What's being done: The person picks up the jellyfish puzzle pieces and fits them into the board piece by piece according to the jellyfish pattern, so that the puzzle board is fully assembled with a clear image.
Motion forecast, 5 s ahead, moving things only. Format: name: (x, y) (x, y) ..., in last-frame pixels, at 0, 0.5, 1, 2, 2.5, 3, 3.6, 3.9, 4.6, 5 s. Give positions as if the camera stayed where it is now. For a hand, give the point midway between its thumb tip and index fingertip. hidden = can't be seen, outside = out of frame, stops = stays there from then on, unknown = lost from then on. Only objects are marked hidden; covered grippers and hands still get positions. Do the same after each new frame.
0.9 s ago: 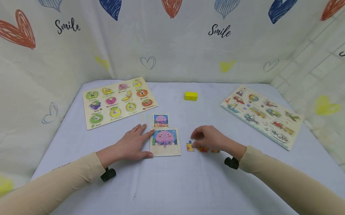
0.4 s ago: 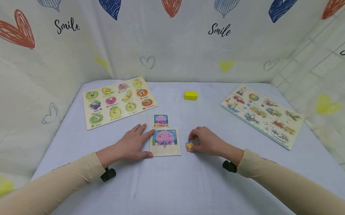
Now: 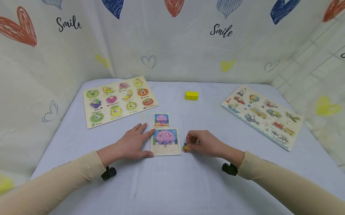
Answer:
yellow and blue jigsaw piece: (186, 148) (163, 148) (157, 149) stops
pink and orange jigsaw piece: (203, 149) (203, 149) (203, 149) (203, 149) (203, 149) (203, 149) (203, 149) (202, 148) (190, 148) (171, 148)
right hand: (193, 147) (170, 146) (163, 147) (163, 145) (163, 145) (183, 135) (210, 146) (209, 149) (198, 146) (179, 145)

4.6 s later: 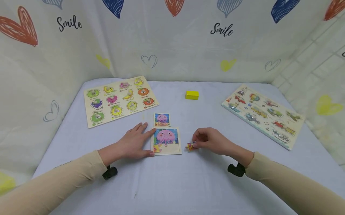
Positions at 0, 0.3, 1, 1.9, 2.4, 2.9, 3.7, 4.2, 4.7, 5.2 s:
pink and orange jigsaw piece: (190, 147) (171, 147) (166, 148) stops
blue and orange jigsaw piece: (216, 146) (216, 146) (216, 146) (216, 146) (216, 146) (216, 146) (216, 147) (200, 145) (176, 147) (174, 147)
right hand: (198, 145) (179, 144) (171, 147) (172, 145) (179, 141) (216, 139) (219, 148) (206, 143) (183, 144) (181, 146)

